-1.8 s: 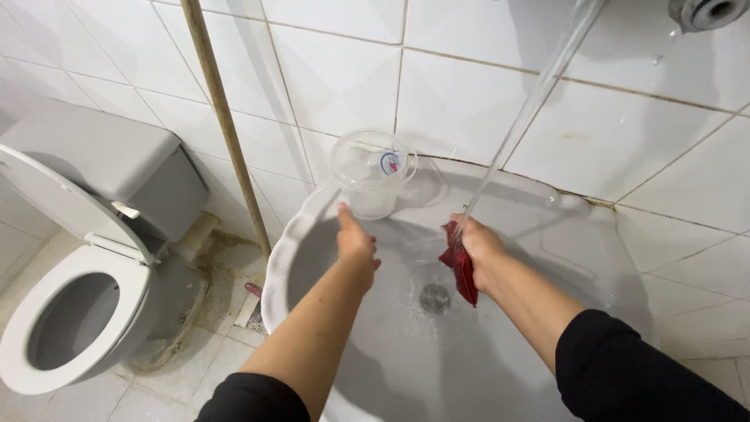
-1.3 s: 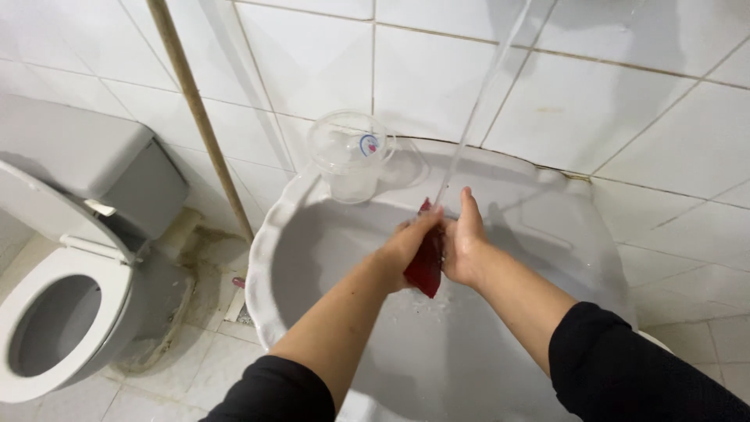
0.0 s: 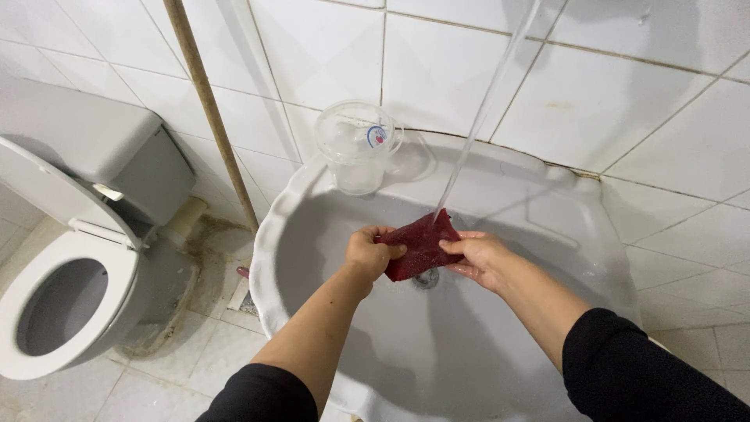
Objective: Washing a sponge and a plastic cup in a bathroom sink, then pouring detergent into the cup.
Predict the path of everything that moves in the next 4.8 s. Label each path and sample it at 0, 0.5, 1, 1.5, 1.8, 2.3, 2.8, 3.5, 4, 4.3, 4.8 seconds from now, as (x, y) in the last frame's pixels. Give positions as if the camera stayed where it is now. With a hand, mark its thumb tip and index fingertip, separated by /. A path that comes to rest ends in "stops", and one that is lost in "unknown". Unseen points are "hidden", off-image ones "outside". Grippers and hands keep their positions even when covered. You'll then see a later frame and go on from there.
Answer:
dark red sponge: (420, 246) (415, 280) (408, 298) (403, 308) (403, 308) (403, 308) (403, 308) hidden hidden hidden hidden
left hand: (402, 250)/(400, 238) (385, 269)/(384, 259) (385, 287)/(378, 275) (414, 269)/(411, 271) (482, 315)/(475, 310) outside outside outside unknown
right hand: (441, 245)/(444, 239) (445, 287)/(446, 284) (443, 309)/(436, 301) (469, 256)/(454, 268) (565, 302)/(550, 318) outside outside unknown

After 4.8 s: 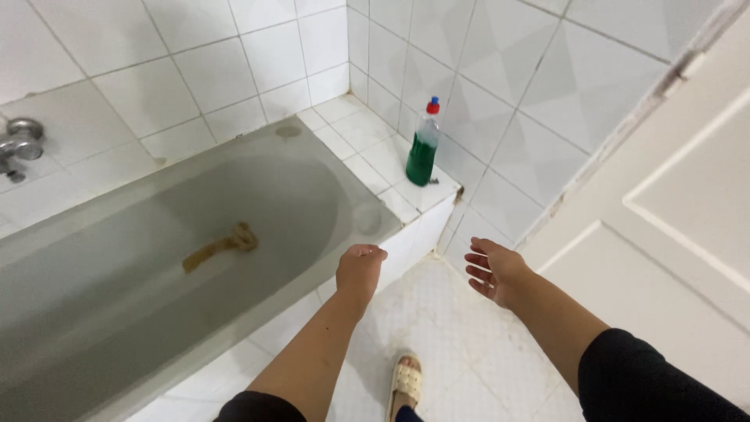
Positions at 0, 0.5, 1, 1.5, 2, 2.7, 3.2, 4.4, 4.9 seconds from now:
green detergent bottle with red cap: (423, 148) (423, 148) (423, 148) (428, 149) (429, 134) (420, 128) (408, 118) (363, 179) (410, 286)
left hand: (384, 254)/(380, 253) (416, 186)/(411, 189) (427, 147)/(420, 149) (432, 142)/(416, 128) (435, 116)/(429, 111) (421, 113)/(412, 111) (410, 92)/(402, 94) (359, 148)/(355, 150) (399, 236)/(396, 258)
right hand: (473, 239)/(469, 246) (470, 152)/(467, 159) (448, 124)/(448, 129) (441, 151)/(442, 134) (430, 134)/(429, 125) (418, 123)/(414, 117) (407, 112)/(402, 105) (373, 172)/(350, 168) (411, 281)/(385, 286)

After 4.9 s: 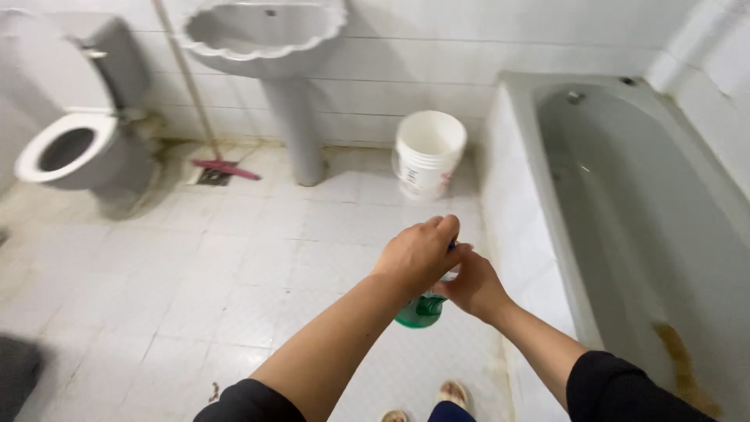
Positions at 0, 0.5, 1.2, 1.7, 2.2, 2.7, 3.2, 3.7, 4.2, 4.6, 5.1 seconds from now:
green detergent bottle with red cap: (427, 293) (338, 199) (304, 128) (259, 85) (231, 52) (243, 39) (262, 7) (277, 2) (280, 2) outside outside
left hand: (464, 248)/(446, 238) (337, 235)/(306, 194) (315, 129)/(294, 119) (265, 75)/(257, 74) (244, 62)/(243, 62) (242, 33)/(243, 36) outside outside outside/(265, 9) (255, 1)/(262, 19) outside/(259, 16)
right hand: (428, 284)/(438, 262) (330, 200)/(334, 177) (298, 126)/(296, 108) (249, 70)/(250, 60) (224, 41)/(229, 29) (246, 37)/(255, 48) (262, 18)/(264, 18) (276, 7)/(276, 9) (274, 7)/(277, 15) outside/(272, 9) outside/(275, 8)

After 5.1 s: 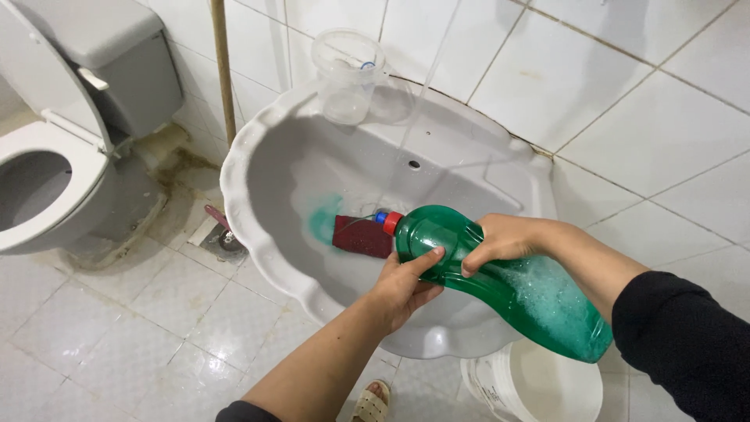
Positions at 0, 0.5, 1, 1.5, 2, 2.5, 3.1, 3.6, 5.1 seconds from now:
clear plastic cup: (347, 76) (347, 76) (347, 76) (347, 76) (347, 76) (347, 76) (350, 91) (355, 112) (334, 153)
green detergent bottle with red cap: (502, 277) (546, 309) (545, 314) (521, 308) (461, 291) (368, 212) (331, 197) (365, 206) (440, 235)
left hand: (440, 249)/(423, 249) (487, 266)/(463, 270) (484, 268)/(460, 274) (499, 261)/(460, 240) (383, 186)/(402, 221) (306, 108)/(314, 124) (326, 68)/(321, 90) (325, 102)/(311, 95) (294, 151)/(299, 135)
right hand: (470, 274)/(470, 265) (513, 296)/(509, 290) (508, 299)/(508, 296) (507, 296)/(487, 277) (463, 285)/(436, 260) (360, 191)/(359, 189) (323, 173)/(333, 180) (348, 170)/(362, 180) (401, 205)/(421, 224)

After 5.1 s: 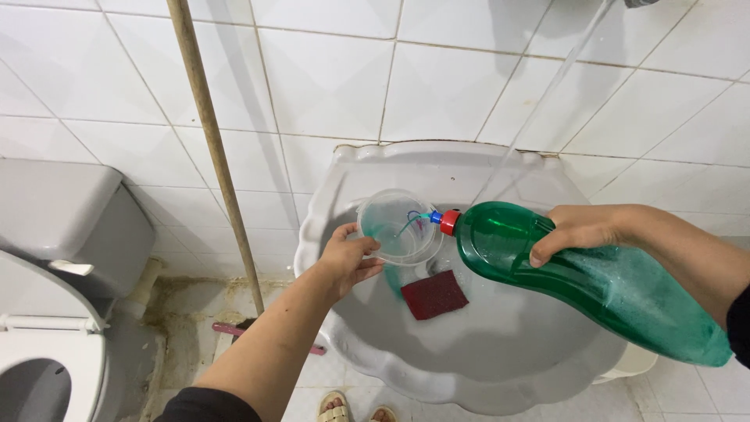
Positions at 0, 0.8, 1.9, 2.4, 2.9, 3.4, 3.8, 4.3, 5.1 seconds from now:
clear plastic cup: (397, 229) (401, 230) (356, 145) (359, 156) stops
green detergent bottle with red cap: (580, 275) (580, 269) (485, 259) (488, 252) (477, 262) (483, 269) (484, 277) (503, 281) (636, 416)
left hand: (377, 248)/(361, 227) (381, 252)/(364, 231) (347, 151)/(320, 144) (354, 155)/(326, 153) (467, 144)/(465, 172) (525, 145)/(513, 178) (527, 150)/(513, 184) (515, 276)/(489, 257) outside/(646, 403)
right hand: (533, 264)/(541, 268) (533, 255)/(537, 254) (480, 265)/(476, 239) (475, 261)/(481, 234) (464, 266)/(469, 240) (468, 272)/(467, 252) (468, 277)/(470, 256) (493, 283)/(493, 267) (605, 413)/(650, 387)

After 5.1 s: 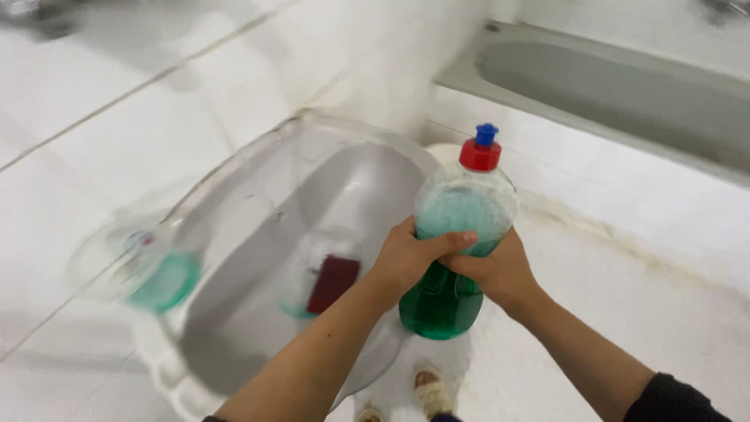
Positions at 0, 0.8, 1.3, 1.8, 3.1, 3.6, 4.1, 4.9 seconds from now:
green detergent bottle with red cap: (457, 243) outside outside outside outside outside outside outside
left hand: (471, 237)/(458, 227) outside outside outside outside outside outside outside
right hand: (445, 259)/(454, 215) outside outside outside outside outside outside outside

